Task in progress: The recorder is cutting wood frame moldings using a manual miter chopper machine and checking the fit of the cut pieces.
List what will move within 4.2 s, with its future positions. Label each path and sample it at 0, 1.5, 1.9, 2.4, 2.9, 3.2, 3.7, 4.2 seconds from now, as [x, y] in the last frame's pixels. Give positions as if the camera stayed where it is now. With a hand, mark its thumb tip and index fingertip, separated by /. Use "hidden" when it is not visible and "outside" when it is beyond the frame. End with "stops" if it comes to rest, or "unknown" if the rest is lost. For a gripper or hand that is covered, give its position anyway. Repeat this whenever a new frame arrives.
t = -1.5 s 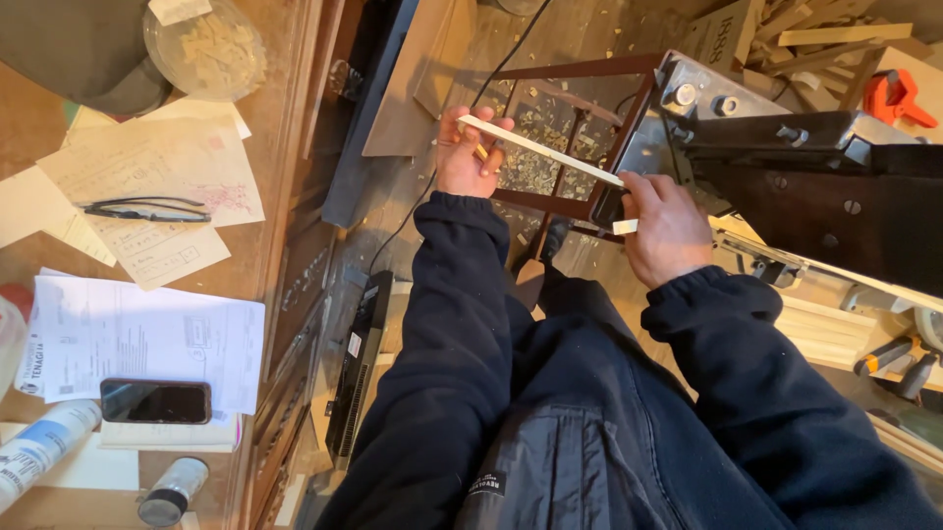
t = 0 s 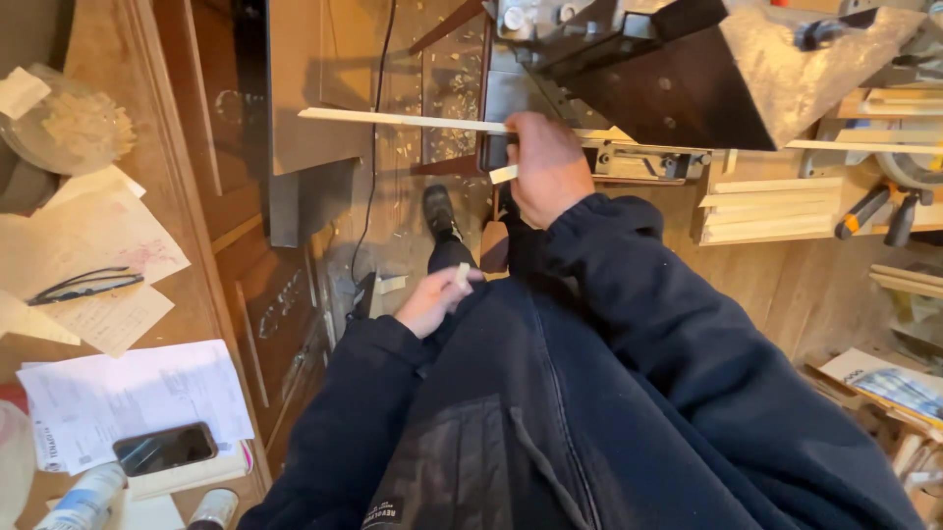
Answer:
long wood molding strip: [494, 128] [565, 120] [565, 118] [567, 119] [571, 117] [570, 117] [569, 116] [577, 119]
short wood molding piece: [504, 174] [483, 193] [488, 195] [488, 195] [493, 190] [490, 193] [494, 188] [512, 173]
small wood molding offcut: [463, 275] [521, 107] [515, 108] [523, 114] stops
left hand: [465, 289]/[477, 279] [501, 98]/[515, 94] [493, 98]/[508, 96] [486, 113]/[508, 104] [489, 115]/[505, 104] [494, 118]/[511, 105] [488, 119]/[504, 108] [485, 119]/[505, 108]
right hand: [513, 152]/[511, 127] [515, 170]/[518, 107] [518, 169]/[516, 104] [521, 175]/[514, 106] [523, 171]/[519, 99] [520, 175]/[516, 102] [523, 159]/[518, 100] [540, 178]/[515, 107]

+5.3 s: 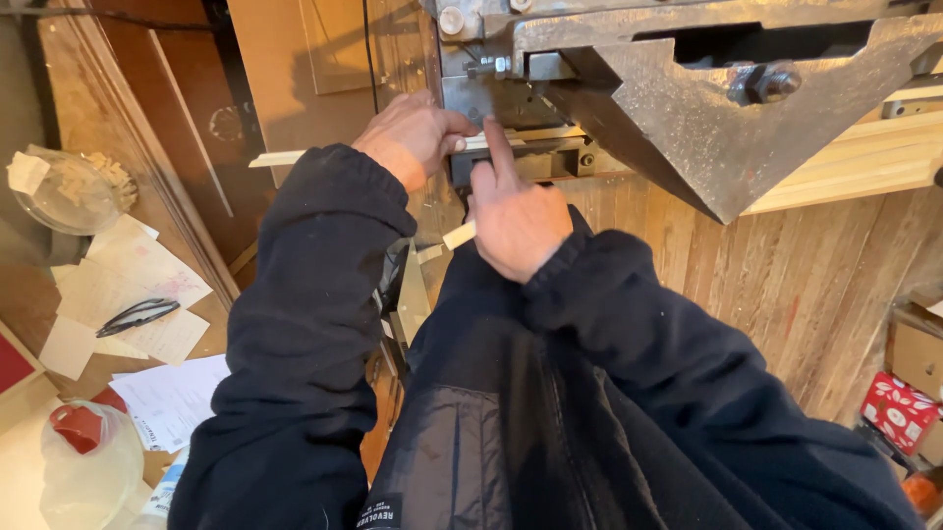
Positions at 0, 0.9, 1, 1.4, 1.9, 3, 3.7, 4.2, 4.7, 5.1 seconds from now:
long wood molding strip: [542, 134] [452, 161] [446, 163] [444, 172] [448, 170] [534, 158] [536, 157] [541, 153] [546, 155] [528, 152]
short wood molding piece: [460, 234] [467, 232] [467, 232] [487, 222] [488, 224] [470, 236] hidden hidden hidden hidden
small wood molding offcut: [474, 141] hidden hidden hidden hidden hidden [487, 158] [492, 157] [498, 156] hidden
left hand: [458, 144]/[470, 128] [255, 206]/[224, 178] [260, 195]/[241, 160] [293, 172]/[278, 154] [300, 161]/[290, 144] [467, 152]/[468, 141] [468, 160]/[465, 152] [472, 162]/[469, 153] [476, 162]/[475, 151] [493, 159]/[490, 147]
right hand: [477, 211]/[490, 184] [486, 233]/[480, 211] [483, 235]/[477, 216] [492, 232]/[491, 212] [485, 231]/[484, 214] [498, 236]/[487, 206] [715, 163]/[728, 142] [736, 151]/[748, 139] [724, 151]/[728, 128] [743, 130]/[737, 121]

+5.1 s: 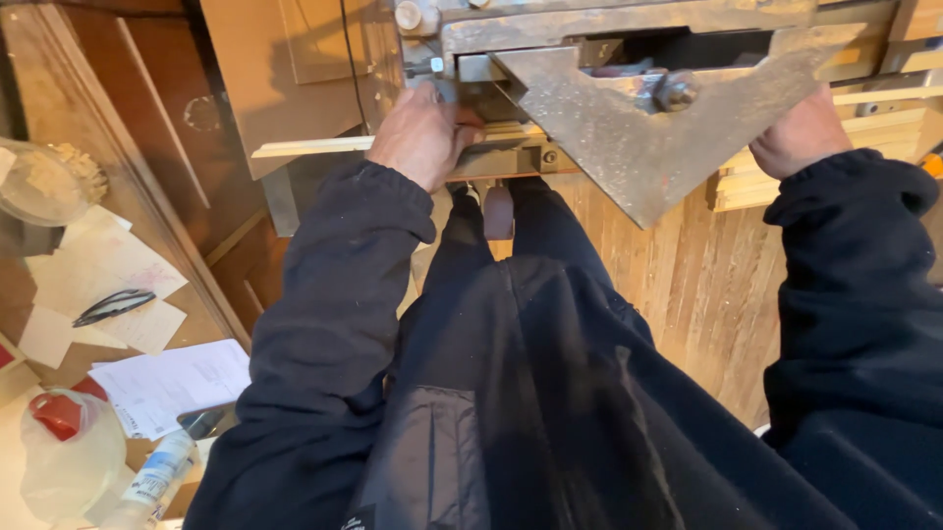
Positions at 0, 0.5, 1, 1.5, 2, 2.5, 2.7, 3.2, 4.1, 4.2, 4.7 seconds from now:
long wood molding strip: [516, 130] [503, 136] [502, 135] [333, 148] [333, 148] [332, 144] [330, 144] [328, 145] [335, 150] [335, 151] [495, 142]
short wood molding piece: hidden hidden hidden hidden hidden [712, 126] [711, 125] [708, 127] [767, 76] [751, 89] [763, 98]
right hand: [737, 112]/[732, 103] [696, 130]/[688, 112] [695, 130]/[691, 112] [699, 122]/[690, 108] [699, 120]/[685, 103] [691, 129]/[681, 104] [691, 128]/[681, 106] [688, 133]/[680, 111] [743, 83]/[761, 64] [728, 98]/[757, 69] [647, 126]/[639, 91]

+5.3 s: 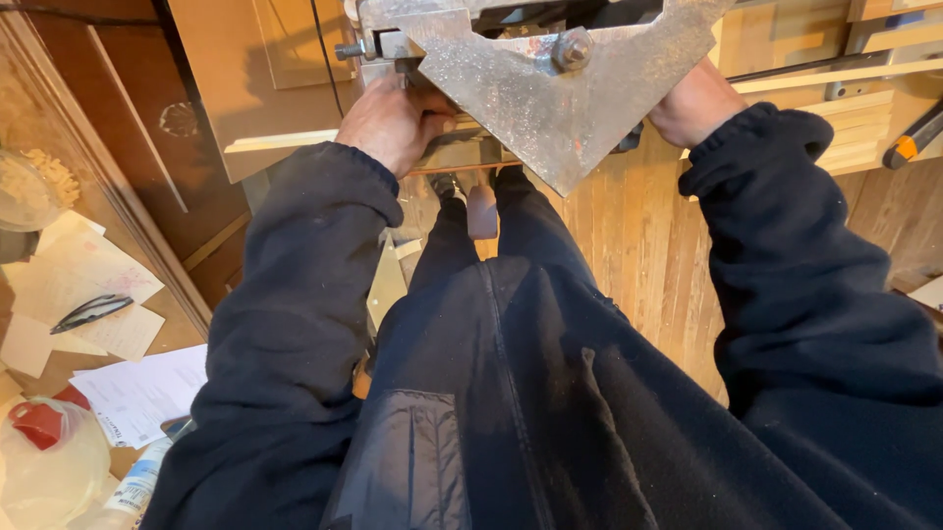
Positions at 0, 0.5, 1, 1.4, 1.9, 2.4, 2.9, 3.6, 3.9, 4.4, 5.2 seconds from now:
long wood molding strip: [466, 124] [468, 123] [465, 124] [307, 135] [309, 136] [308, 135] [309, 134] [472, 119] [291, 139] [279, 140] [263, 144]
left hand: [450, 120]/[451, 110] [450, 119]/[448, 109] [445, 119]/[450, 109] [446, 118]/[449, 108] [451, 118]/[451, 89] [450, 117]/[452, 91] [452, 120]/[454, 107] [445, 119]/[444, 108] [435, 129]/[424, 118] [420, 126]/[414, 119] [424, 132]/[411, 119]
right hand: [617, 89]/[604, 63] [610, 100]/[595, 70] [593, 117]/[581, 77] [594, 119]/[580, 86] [595, 121]/[576, 88] [579, 124]/[575, 88] [570, 123]/[577, 96] [583, 119]/[600, 90] [577, 122]/[592, 105] [569, 131]/[587, 114] [574, 113]/[588, 91]

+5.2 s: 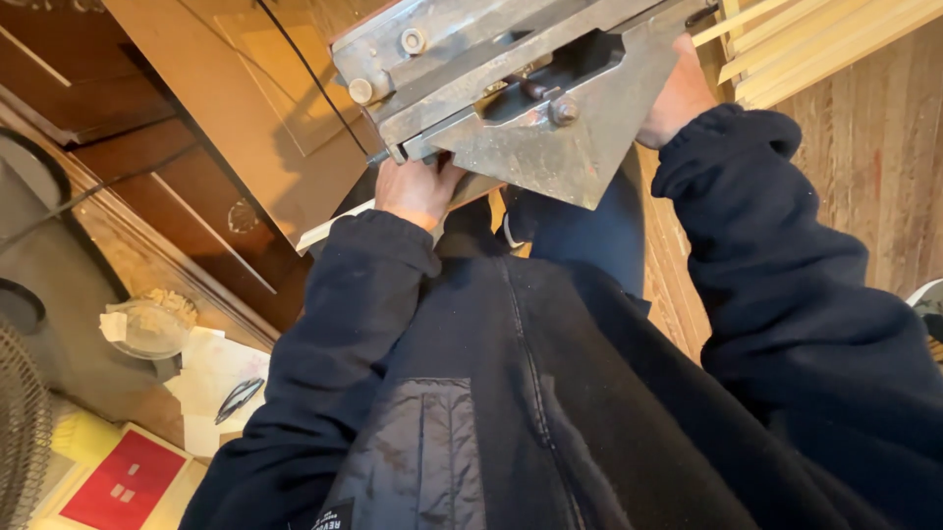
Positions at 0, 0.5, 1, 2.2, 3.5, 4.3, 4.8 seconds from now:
long wood molding strip: [342, 221] [708, 30] [713, 31] [599, 110] [603, 100] [582, 92] [572, 90]
left hand: [464, 162]/[450, 154] [464, 162]/[450, 150] [459, 167]/[440, 143] [457, 164]/[448, 141] [462, 162]/[447, 136] [457, 148]/[465, 132] [432, 138]/[440, 132]
right hand: [598, 89]/[606, 63] [595, 98]/[595, 71] [589, 114]/[602, 53] stops

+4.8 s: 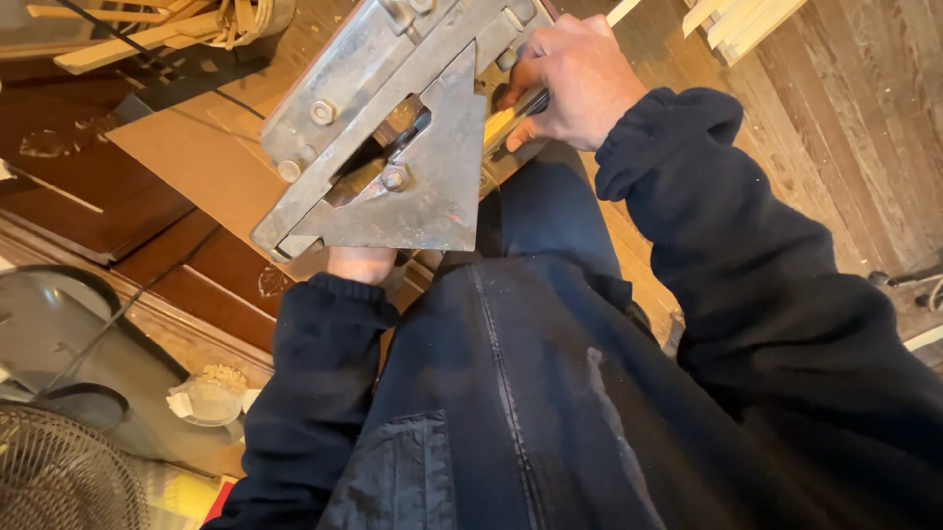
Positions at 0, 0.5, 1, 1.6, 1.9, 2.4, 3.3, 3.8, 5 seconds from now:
left hand: [378, 192]/[387, 183] [398, 206]/[405, 191] [395, 215]/[401, 200] [389, 213]/[397, 200] [387, 209]/[394, 190] stops

